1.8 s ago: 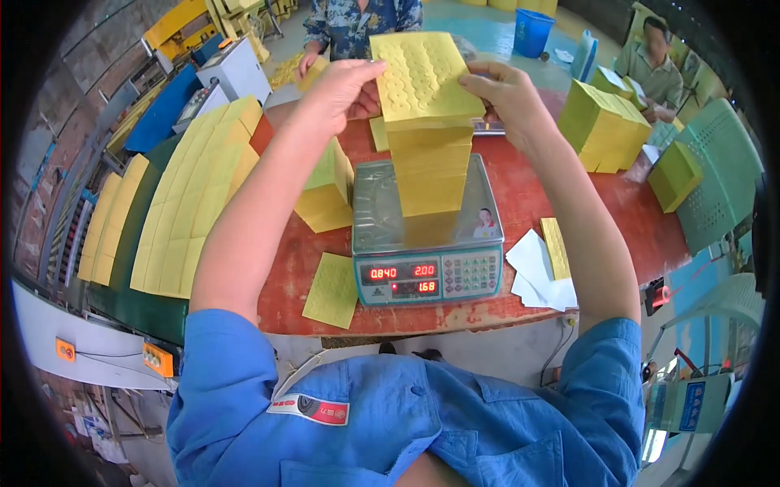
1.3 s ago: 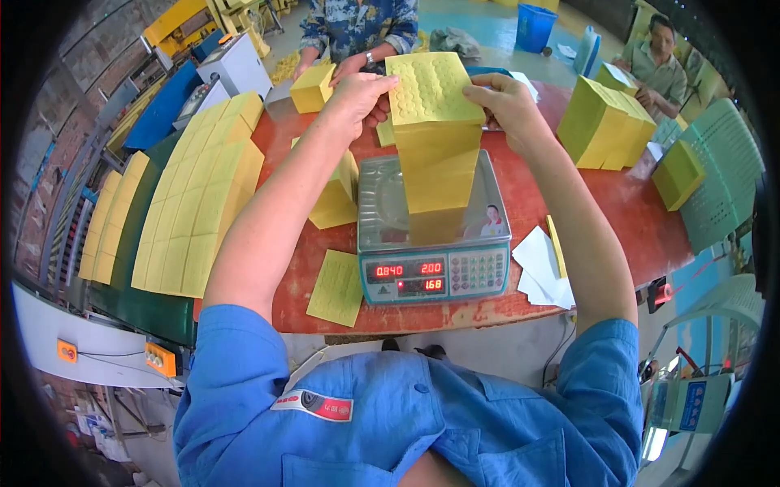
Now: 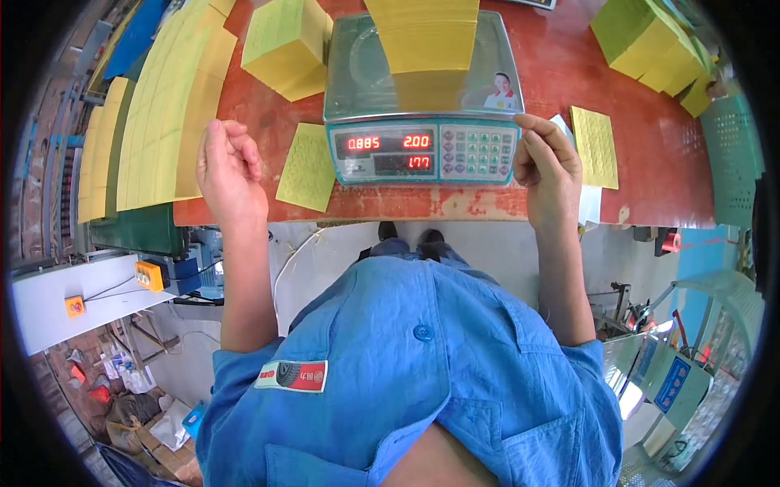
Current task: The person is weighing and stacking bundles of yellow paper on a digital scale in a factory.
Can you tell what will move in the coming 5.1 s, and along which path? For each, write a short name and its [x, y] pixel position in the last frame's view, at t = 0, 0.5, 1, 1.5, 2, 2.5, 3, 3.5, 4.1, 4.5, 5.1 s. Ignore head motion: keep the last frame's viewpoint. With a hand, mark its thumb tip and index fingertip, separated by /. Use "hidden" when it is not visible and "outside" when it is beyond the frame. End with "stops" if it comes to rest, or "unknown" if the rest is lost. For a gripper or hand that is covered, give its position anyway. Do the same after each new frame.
thin bundle of yellow sheets: hidden hidden hidden hidden outside outside outside [309, 182] outside outside outside
left hand: [211, 124]/[238, 130] [232, 118]/[257, 128] [206, 64]/[219, 69] outside outside outside [186, 34]/[185, 40] [297, 242]/[267, 208] outside outside outside
right hand: [531, 136]/[519, 121] [539, 143]/[528, 128] [353, 221]/[345, 210] [345, 187]/[341, 176] [358, 163]/[357, 156] [355, 154]/[354, 148] [354, 188]/[339, 185] [341, 203]/[323, 179] outside outside outside

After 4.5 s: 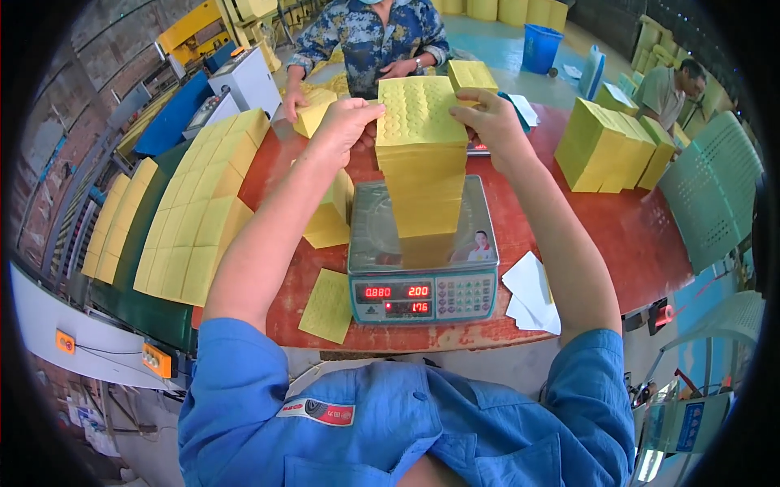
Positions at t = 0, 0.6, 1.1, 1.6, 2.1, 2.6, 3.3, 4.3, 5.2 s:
few yellow embossed sheets: hidden hidden hidden hidden hidden hidden [397, 110] [402, 283] [362, 147]
left hand: [386, 104]/[378, 118] [381, 112]/[375, 126] [308, 172]/[319, 196] [290, 289]/[303, 311] [309, 266]/[321, 285] [423, 154]/[427, 132] [413, 132]/[416, 130] [367, 305]/[373, 281] [315, 119]/[312, 124]
right hand: [451, 112]/[456, 99] [455, 118]/[461, 104] [505, 181]/[496, 171] unknown

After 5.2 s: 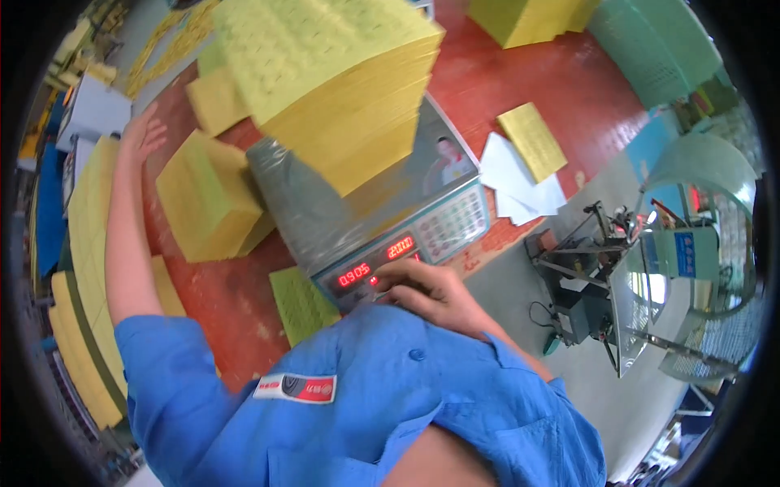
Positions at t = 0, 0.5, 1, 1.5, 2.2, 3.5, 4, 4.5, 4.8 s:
tall stack of yellow paper: [335, 79] [335, 79] [335, 79] [299, 112] [349, 164] [599, 107] [605, 85] [595, 86] [618, 79]
left hand: [150, 110]/[151, 117] [113, 250]/[123, 236] [141, 123]/[170, 110] [240, 77]/[263, 86] [217, 162]/[258, 152] [555, 85]/[551, 94] [574, 107]/[556, 75] [562, 116]/[548, 96] [601, 82]/[586, 58]
right hand: [395, 295]/[381, 276] [449, 244]/[432, 237] [436, 101]/[419, 97] [354, 67]/[333, 73] [415, 214]/[397, 226] [625, 110]/[614, 112] [620, 118]/[619, 99] [606, 120]/[606, 101] [616, 99]/[603, 90]

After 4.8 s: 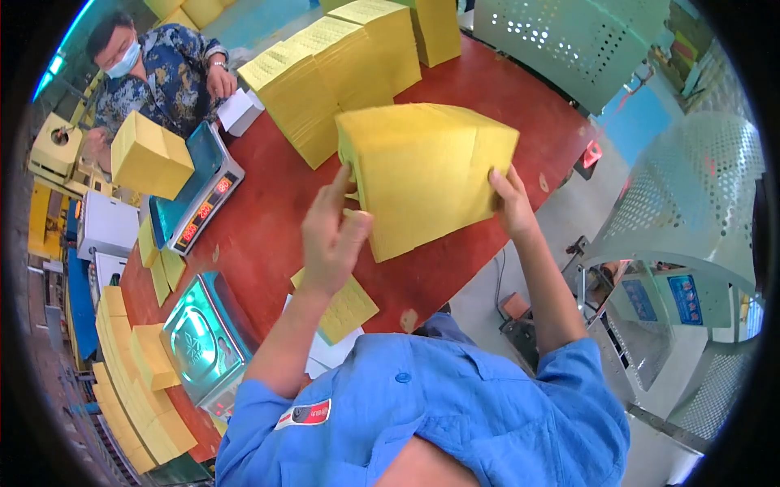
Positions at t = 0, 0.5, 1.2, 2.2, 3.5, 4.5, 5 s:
tall stack of yellow paper: [424, 174] [415, 153] [458, 128] [511, 34] [495, 43] stops
block of yellow paper: hidden hidden hidden hidden [169, 464] [173, 437] [207, 470]
left hand: [372, 213]/[356, 173] [390, 164]/[388, 134] [426, 162]/[457, 104] [495, 34]/[509, 5] [253, 468]/[247, 465] [173, 428]/[166, 423] [201, 463]/[196, 451]
right hand: [490, 173]/[483, 155] [454, 147]/[436, 154] [440, 233]/[439, 210] [479, 86]/[482, 70] [264, 404]/[257, 406] [233, 458]/[234, 460] [237, 480]/[230, 465]

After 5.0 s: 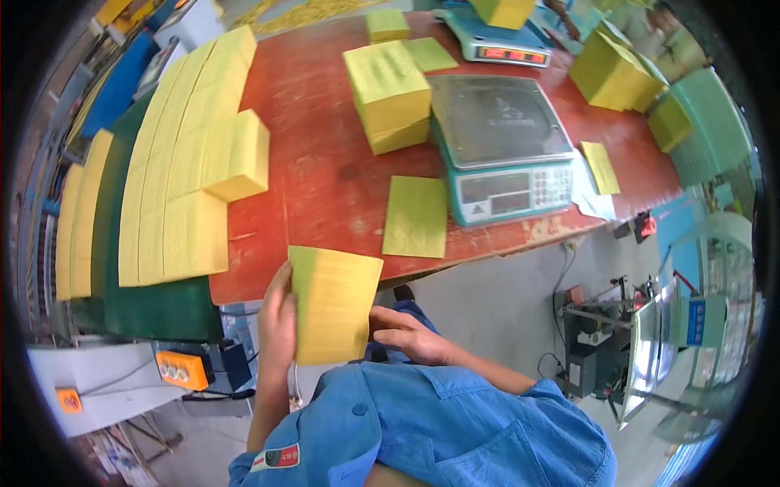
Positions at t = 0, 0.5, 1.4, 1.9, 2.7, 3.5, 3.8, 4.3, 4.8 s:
block of yellow paper: [331, 304] [538, 114] [520, 104] [569, 126] stops
block of yellow paper: [236, 155] [236, 155] [236, 155] [236, 155] [318, 226] [308, 267] [306, 290] [357, 164] [519, 56]
left hand: [293, 294]/[290, 269] [491, 107]/[511, 102] [545, 148]/[537, 117] [271, 205]/[268, 200] [279, 234]/[289, 220] [284, 296]/[297, 280] [282, 318]/[294, 297] [299, 194]/[316, 170] [522, 29]/[509, 41]
right hand: [378, 340]/[354, 314] [561, 145]/[563, 113] [498, 77]/[482, 55] [288, 148]/[267, 112] [356, 237]/[362, 200] [317, 258]/[328, 225] [325, 281]/[329, 255] [437, 187]/[415, 154] [565, 73]/[546, 68]

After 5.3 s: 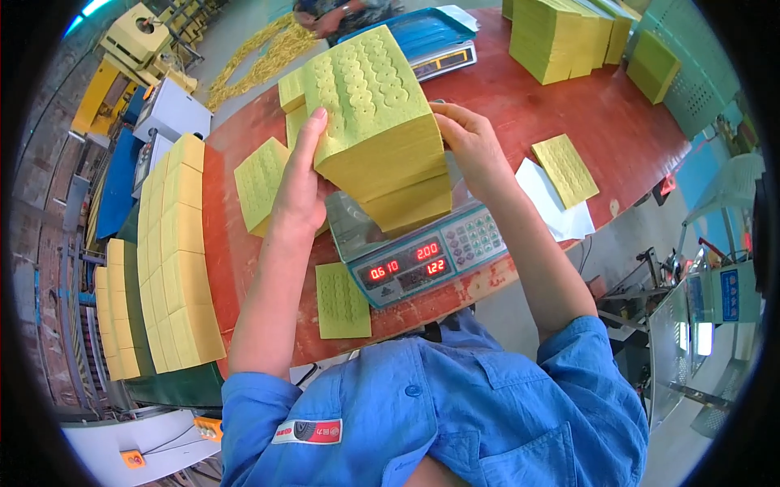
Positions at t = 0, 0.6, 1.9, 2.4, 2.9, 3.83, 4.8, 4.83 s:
short stack of yellow paper: [292, 89] [292, 89] [292, 89] [292, 89] [292, 89] [292, 89] [248, 101] [261, 103]
left hand: [319, 109]/[339, 112] [309, 130]/[328, 122] [303, 340]/[317, 327] [320, 368]/[332, 358] [326, 335]/[335, 328] [206, 217]/[214, 212] [279, 100]/[280, 95] [281, 104]/[281, 100]
right hand: [429, 116]/[418, 111] [438, 129]/[426, 119] [445, 298]/[433, 282] [428, 364]/[413, 357] [443, 329]/[429, 326] [301, 360]/[289, 351] [317, 324]/[316, 320] [317, 325]/[316, 320]

